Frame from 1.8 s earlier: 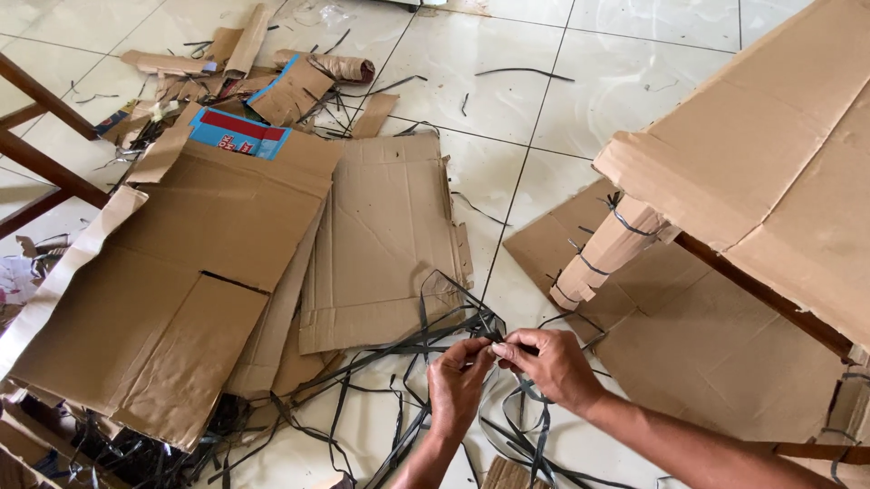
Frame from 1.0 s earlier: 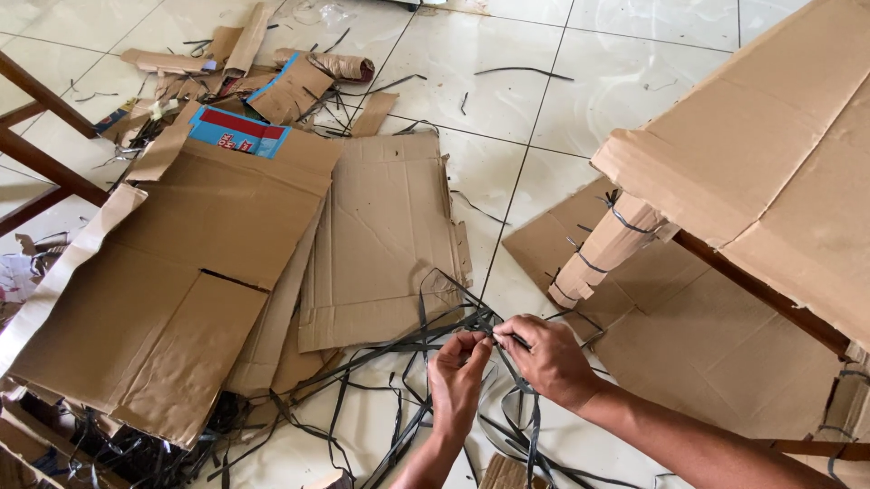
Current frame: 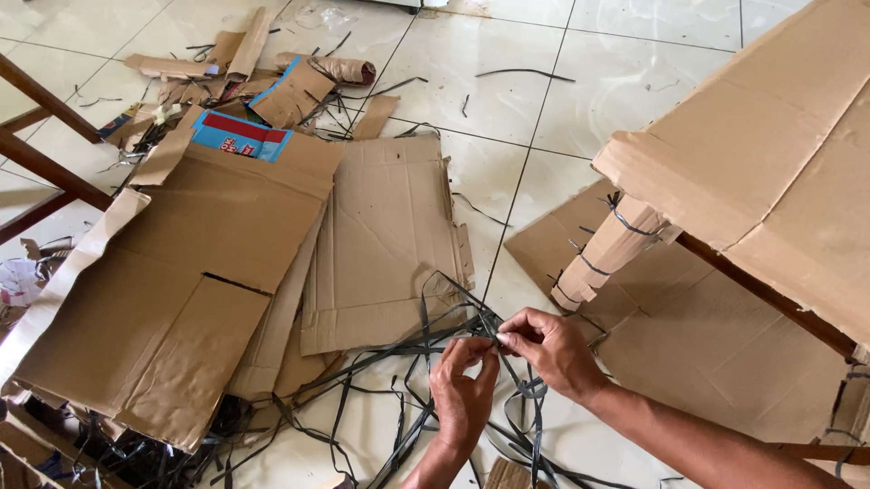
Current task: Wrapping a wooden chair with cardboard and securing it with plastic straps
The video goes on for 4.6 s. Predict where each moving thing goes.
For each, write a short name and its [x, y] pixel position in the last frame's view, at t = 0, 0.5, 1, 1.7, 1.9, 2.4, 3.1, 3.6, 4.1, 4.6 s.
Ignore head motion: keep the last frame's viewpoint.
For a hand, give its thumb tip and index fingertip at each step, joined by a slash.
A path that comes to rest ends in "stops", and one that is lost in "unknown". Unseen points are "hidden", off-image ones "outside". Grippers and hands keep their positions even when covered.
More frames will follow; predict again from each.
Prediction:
dark grey plastic strap: [530, 380] [520, 388] [510, 382] [522, 385] [523, 384] [524, 380] [525, 347] [546, 346] [548, 329] [527, 350]
left hand: [496, 355]/[491, 350] [489, 351]/[487, 342] [484, 350]/[486, 339] [490, 355]/[486, 344] [488, 353]/[486, 353] [500, 363]/[492, 323] [507, 370]/[509, 392] [546, 374]/[547, 369] [497, 340]/[514, 356] [393, 276]/[407, 292]
right hand: [504, 340]/[500, 341] [500, 347]/[493, 338] [500, 350]/[491, 353] [500, 347]/[494, 350] [501, 350]/[499, 349] [516, 353]/[511, 355] [530, 317]/[527, 307] [533, 297]/[520, 306] [597, 302]/[580, 321] [605, 411]/[605, 420]

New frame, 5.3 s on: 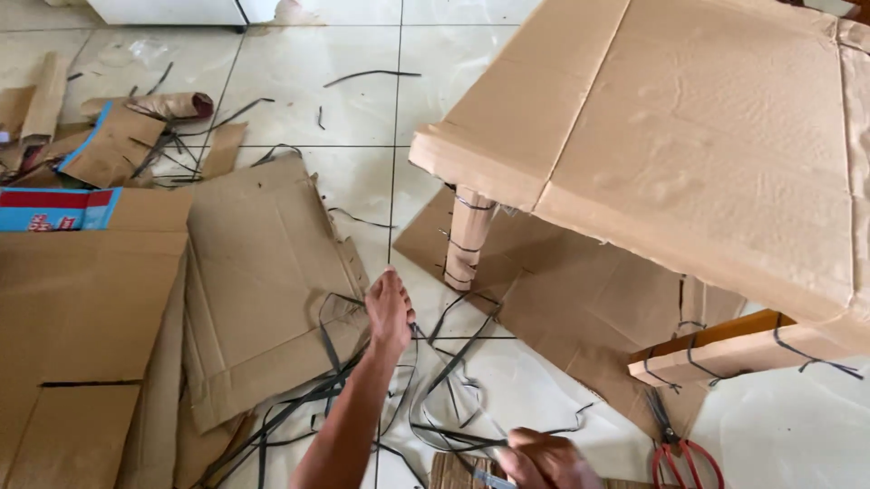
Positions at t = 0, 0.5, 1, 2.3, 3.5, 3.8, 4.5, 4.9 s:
dark grey plastic strap: [455, 374] [543, 337] [551, 331] [558, 272] [535, 217] [579, 235] [645, 291] [577, 158]
left hand: [388, 272]/[392, 294] [530, 337]/[528, 335] [454, 297]/[457, 304] [493, 247]/[485, 263] [448, 81]/[446, 81] [477, 91]/[477, 89] [610, 152]/[612, 148] [780, 225]/[796, 218]
right hand: [506, 457]/[533, 488] [551, 352]/[560, 318] [635, 370]/[635, 356] [614, 293]/[613, 289] [547, 241]/[537, 240] [588, 251]/[584, 253] [729, 362]/[723, 344] outside

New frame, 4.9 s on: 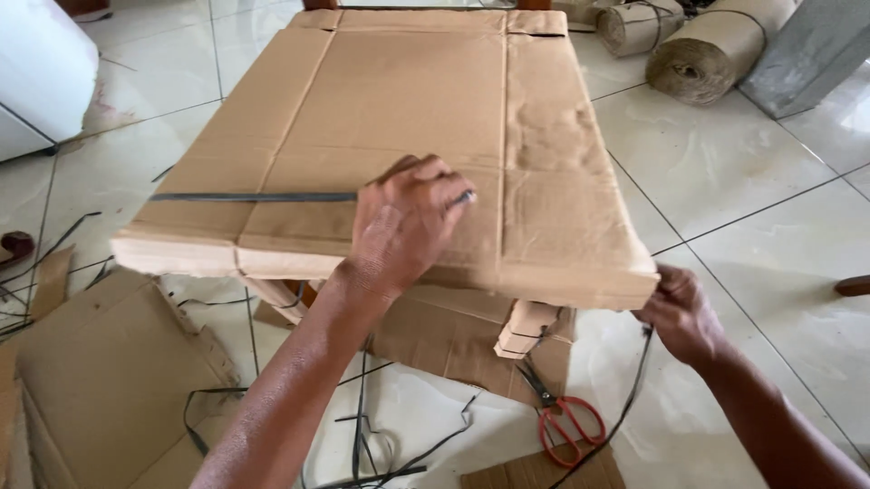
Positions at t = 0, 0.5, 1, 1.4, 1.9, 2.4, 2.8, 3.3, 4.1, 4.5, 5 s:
dark grey plastic strap: [292, 197] [371, 217] [401, 229] [424, 230] [418, 237] [438, 238] [437, 234] [440, 235] [436, 239] [436, 241] [446, 235]
left hand: [458, 200]/[463, 191] [555, 227]/[557, 220] [600, 245]/[613, 247] [633, 241]/[638, 240] [660, 249]/[662, 249] [663, 250]/[651, 258] [666, 263]/[659, 267] [685, 244]/[676, 254] [686, 239]/[691, 233] [692, 243]/[696, 236] [693, 237]/[694, 225]
right hand: [631, 303]/[620, 296] [667, 263]/[661, 262] [652, 271]/[654, 256] [660, 268]/[659, 255] [667, 272]/[668, 253] [679, 256]/[687, 230] [708, 230]/[722, 213] [751, 212]/[771, 212] [662, 259]/[667, 251] [662, 260]/[669, 250] [671, 251]/[668, 250]

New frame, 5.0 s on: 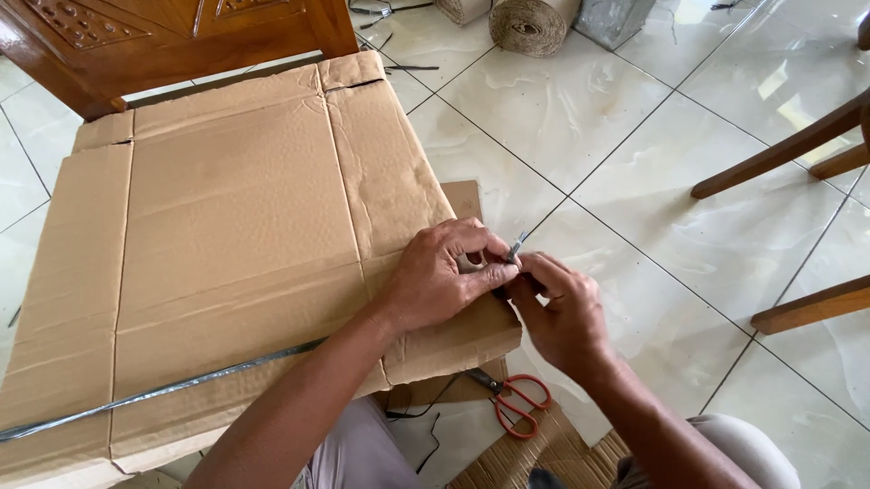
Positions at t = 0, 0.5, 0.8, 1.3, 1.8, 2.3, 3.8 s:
left hand: [513, 272]/[512, 258] [502, 271]/[504, 267] [499, 265]/[497, 267] [485, 242]/[483, 256] [501, 265]/[499, 285] [495, 272]/[485, 293] [502, 271]/[489, 290]
right hand: [508, 278]/[504, 280] [521, 294]/[520, 287] [509, 298]/[510, 298] [529, 263]/[522, 283] [523, 232]/[519, 263] [515, 251]/[501, 260] [505, 312]/[498, 326]

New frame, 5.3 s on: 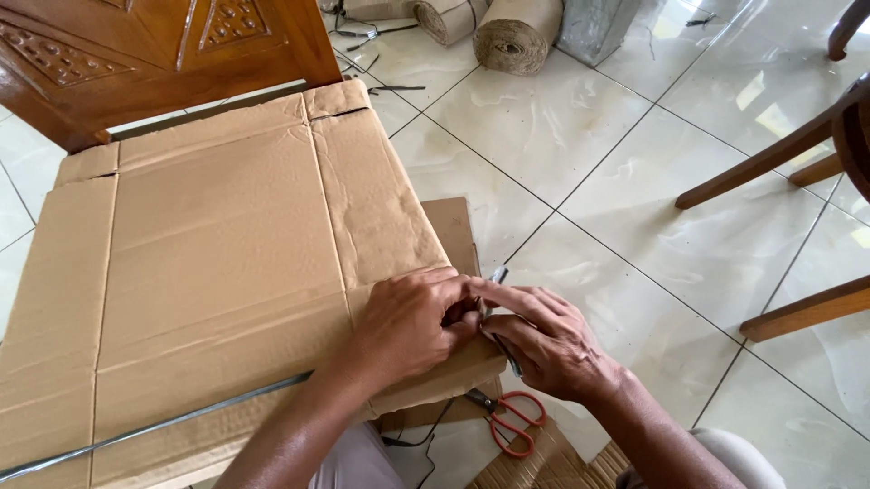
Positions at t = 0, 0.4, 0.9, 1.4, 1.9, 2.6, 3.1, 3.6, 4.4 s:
left hand: [471, 316]/[460, 313] [466, 320]/[464, 317] [461, 322]/[458, 321] [461, 317]/[454, 316] [479, 319]/[463, 313] [461, 330]/[456, 328] stops
right hand: [496, 324]/[484, 327] [490, 314]/[489, 309] [487, 321]/[480, 316] [486, 313]/[480, 327] [489, 307]/[483, 327] [492, 311]/[488, 315] [480, 320]/[479, 323] [488, 310]/[480, 322] [480, 317]/[480, 315]

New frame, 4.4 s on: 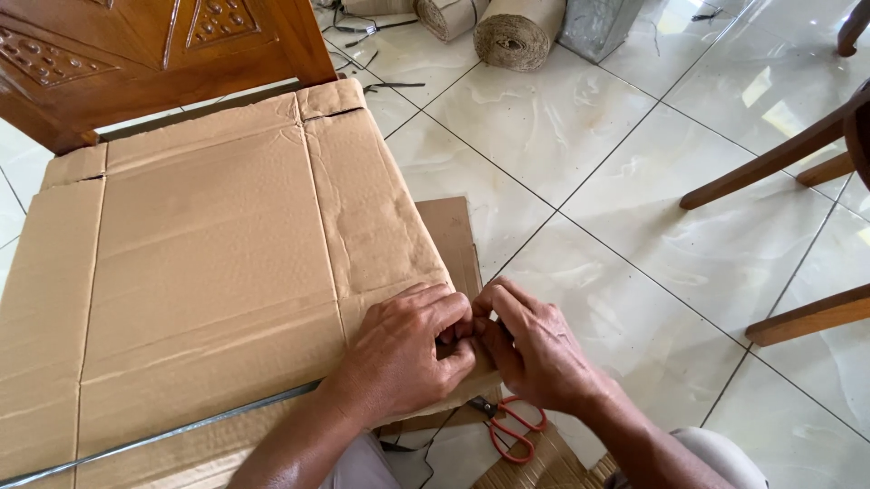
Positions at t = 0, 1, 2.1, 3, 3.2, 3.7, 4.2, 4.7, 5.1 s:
dark grey plastic strap: [258, 402] [262, 408] [311, 415] [277, 422] [272, 420] [264, 430] [260, 439] stops
red-handled scissors: [500, 416] [500, 416] [500, 416] [514, 418] [551, 424] [566, 463] [546, 447] [538, 461] [489, 471]
left hand: [462, 343]/[453, 340] [460, 346]/[455, 343] [518, 388]/[519, 381] [483, 384]/[469, 350] [486, 390]/[483, 381] [488, 392]/[482, 396] [485, 400]/[484, 408] [488, 415]/[488, 423] [436, 469]/[440, 464]
right hand: [481, 324]/[481, 322] [486, 294]/[492, 287] [552, 368]/[541, 376] [533, 445]/[532, 424] [554, 416]/[540, 406] [586, 483]/[538, 440] [566, 438]/[523, 429] [542, 461]/[520, 451] [501, 477]/[484, 457]

